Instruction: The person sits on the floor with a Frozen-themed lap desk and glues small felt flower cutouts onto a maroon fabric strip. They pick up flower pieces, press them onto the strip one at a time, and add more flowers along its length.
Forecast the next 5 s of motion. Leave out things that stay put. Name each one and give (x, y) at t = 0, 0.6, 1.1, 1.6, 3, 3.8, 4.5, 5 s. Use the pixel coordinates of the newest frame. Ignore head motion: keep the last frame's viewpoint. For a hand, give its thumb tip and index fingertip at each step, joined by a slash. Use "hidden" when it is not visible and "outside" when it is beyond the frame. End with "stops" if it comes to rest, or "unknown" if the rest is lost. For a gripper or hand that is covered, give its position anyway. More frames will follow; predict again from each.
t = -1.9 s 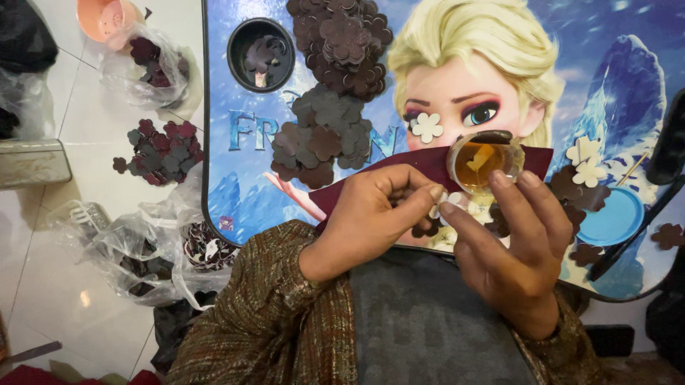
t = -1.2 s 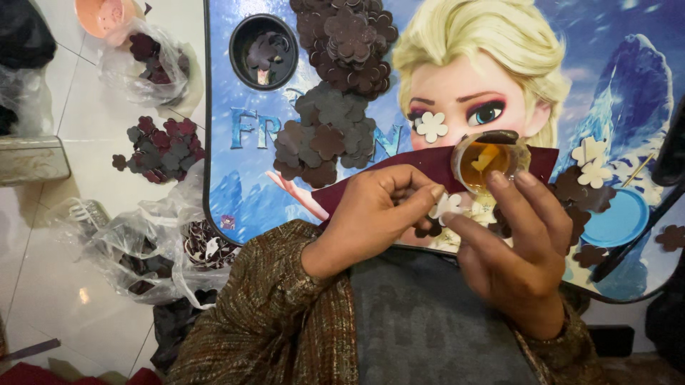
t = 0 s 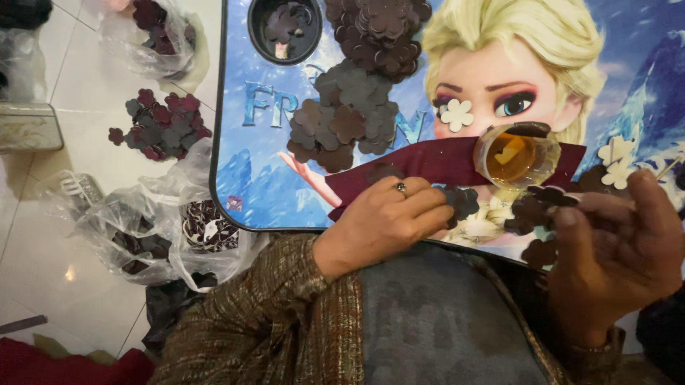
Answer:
brown flower cutout with white back: (551, 200) (520, 215) (478, 227) (448, 204) (436, 210) (445, 212) (454, 219) (458, 220)
dark brown flower cutout: hidden (457, 193) (437, 182) (439, 197) (433, 208) (444, 211) (455, 218) (458, 219)
left hand: (440, 231)/(446, 212) (438, 184)/(448, 174) (426, 169)/(445, 159) (422, 183)/(446, 169) (417, 186)/(431, 151) (433, 215)/(435, 150) (439, 219)/(432, 152) (447, 223)/(440, 152)
right hand: (570, 224)/(633, 198) (542, 223)/(607, 175) (493, 227)/(536, 162) (465, 211)/(501, 140) (449, 212)/(488, 142) (466, 222)/(509, 159) (476, 230)/(518, 166) (473, 225)/(512, 164)

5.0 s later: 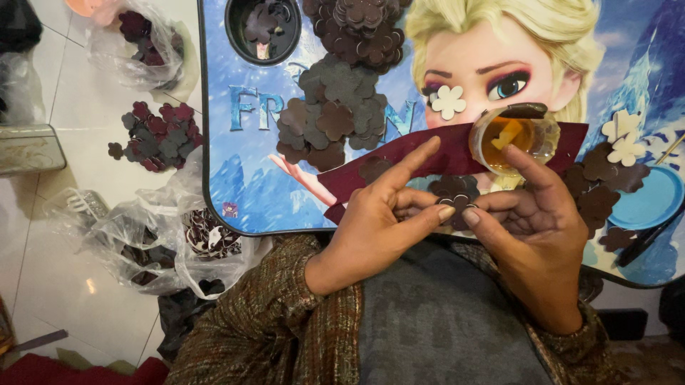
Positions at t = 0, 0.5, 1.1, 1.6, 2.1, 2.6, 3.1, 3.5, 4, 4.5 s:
brown flower cutout with white back: (457, 210) (459, 206) (458, 198) (463, 201) (465, 200) (466, 199) (465, 201) (473, 208) (442, 70) hidden
dark brown flower cutout: (457, 209) (459, 205) (458, 198) (463, 201) (465, 200) (466, 199) (465, 201) (473, 208) (442, 70) hidden
left hand: (445, 214)/(434, 140) (442, 214)/(429, 139) (444, 208)/(427, 135) (449, 210)/(432, 135) (445, 202)/(433, 136) (451, 215)/(437, 137) (454, 217)/(439, 135) (464, 206)/(453, 127) (420, 86)/outside outside
right hand: (474, 213)/(511, 147) (476, 208)/(513, 144) (503, 200)/(538, 144) (496, 206)/(531, 145) (485, 205)/(532, 142) (486, 205)/(532, 139) (483, 207)/(531, 139) (471, 233)/(533, 140) (505, 215)/(600, 128) (545, 211)/(622, 144)

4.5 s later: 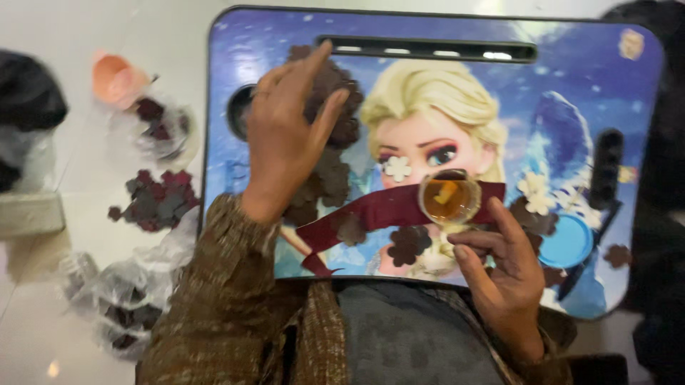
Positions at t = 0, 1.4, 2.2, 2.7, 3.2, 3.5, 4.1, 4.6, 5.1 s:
brown flower cutout with white back: (397, 168) (378, 176) (421, 243) (414, 249) (407, 255) (394, 261) (400, 240) stops
dark brown flower cutout: hidden hidden hidden hidden hidden hidden (233, 189) (314, 223) (316, 226)
left hand: (342, 95)/(322, 48) (371, 173)/(368, 158) (399, 244)/(399, 208) (391, 248)/(388, 201) (375, 252)/(374, 206) (352, 255)/(363, 217) (237, 195)/(234, 187) (318, 238)/(314, 212) (316, 229)/(308, 214)
right hand: (459, 251)/(499, 200) (429, 245)/(454, 220) (435, 261)/(412, 249) (424, 265)/(407, 251) (429, 256)/(431, 241) (388, 262)/(405, 237) (390, 249)/(409, 219) stops

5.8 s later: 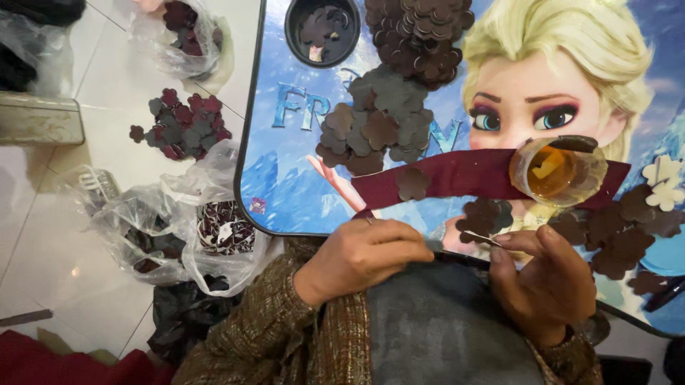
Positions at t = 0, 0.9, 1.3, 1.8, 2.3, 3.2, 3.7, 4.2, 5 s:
brown flower cutout with white back: (482, 237) (498, 269) (485, 268) (474, 261) (474, 256) (474, 257) (482, 250) (475, 261) (480, 252)
dark brown flower cutout: hidden (474, 254) (482, 265) (473, 260) (473, 255) (474, 257) (482, 250) (475, 261) (480, 252)
left hand: (410, 259)/(426, 252) (460, 245)/(468, 198) (466, 254)/(480, 213) (452, 242)/(466, 206) (465, 263)/(463, 196) (463, 259)/(463, 195) (461, 281)/(463, 200) (468, 265)/(466, 198) (476, 267)/(474, 195)
right hand: (499, 248)/(553, 226) (524, 273)/(565, 221) (508, 272)/(543, 220) (497, 264)/(535, 215) (494, 261)/(529, 213) (489, 259)/(522, 206) (504, 256)/(538, 208) (487, 269)/(529, 209) (503, 261)/(568, 206)

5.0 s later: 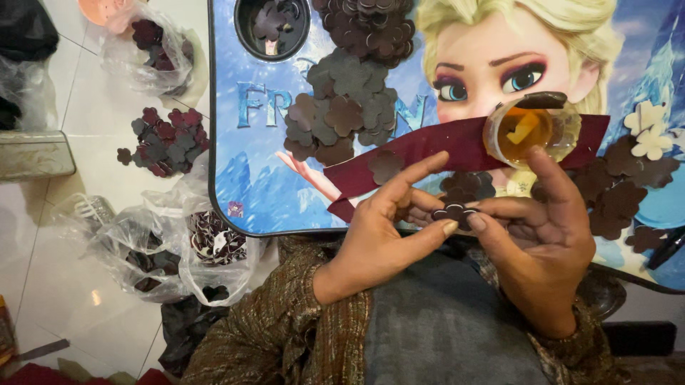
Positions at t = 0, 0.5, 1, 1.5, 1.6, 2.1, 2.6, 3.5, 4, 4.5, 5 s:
brown flower cutout with white back: (455, 214) (439, 210) (403, 115) outside hidden hidden hidden hidden hidden hidden hidden
dark brown flower cutout: (455, 214) (439, 210) (403, 115) outside hidden hidden hidden hidden hidden hidden hidden
left hand: (450, 229)/(441, 155) (443, 217)/(434, 156) (400, 112)/(370, 36) outside outside outside (319, 37)/outside (335, 81)/(323, 40) (351, 62)/(341, 15) outside outside
right hand: (481, 221)/(540, 152) (526, 212)/(589, 167) (546, 223)/(612, 185) (575, 229)/(646, 186) (576, 233)/(647, 189) (623, 261)/outside outside outside outside unknown

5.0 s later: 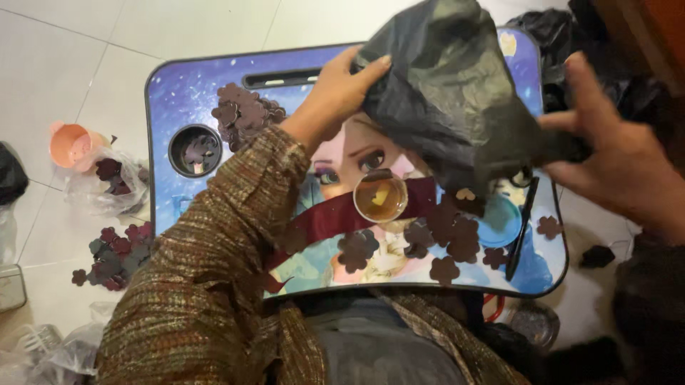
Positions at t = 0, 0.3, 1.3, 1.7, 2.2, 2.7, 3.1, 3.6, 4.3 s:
black plastic bag: (455, 91) (477, 79) (494, 102) (468, 98) (451, 106) (495, 80) (527, 98) hidden hidden
bunch of brown and white flower cutouts: hidden hidden hidden hidden (430, 157) (413, 118) (412, 115) (405, 110) (405, 110)
left hand: (387, 55)/(382, 47) (386, 4)/outside (516, 47)/(522, 16) (373, 80)/(349, 20) (345, 125)/(347, 83) (365, 109)/(374, 79) (364, 111)/(366, 79) (296, 142)/(296, 105) (179, 199)/(173, 184)
right hand: (536, 166)/(574, 57) (559, 152)/(615, 44) (534, 156)/(572, 41) (520, 135)/(548, 33) (501, 124)/(526, 44) (486, 124)/(505, 61) (487, 132)/(505, 83) (531, 179)/(557, 149) (406, 216)/(406, 196)

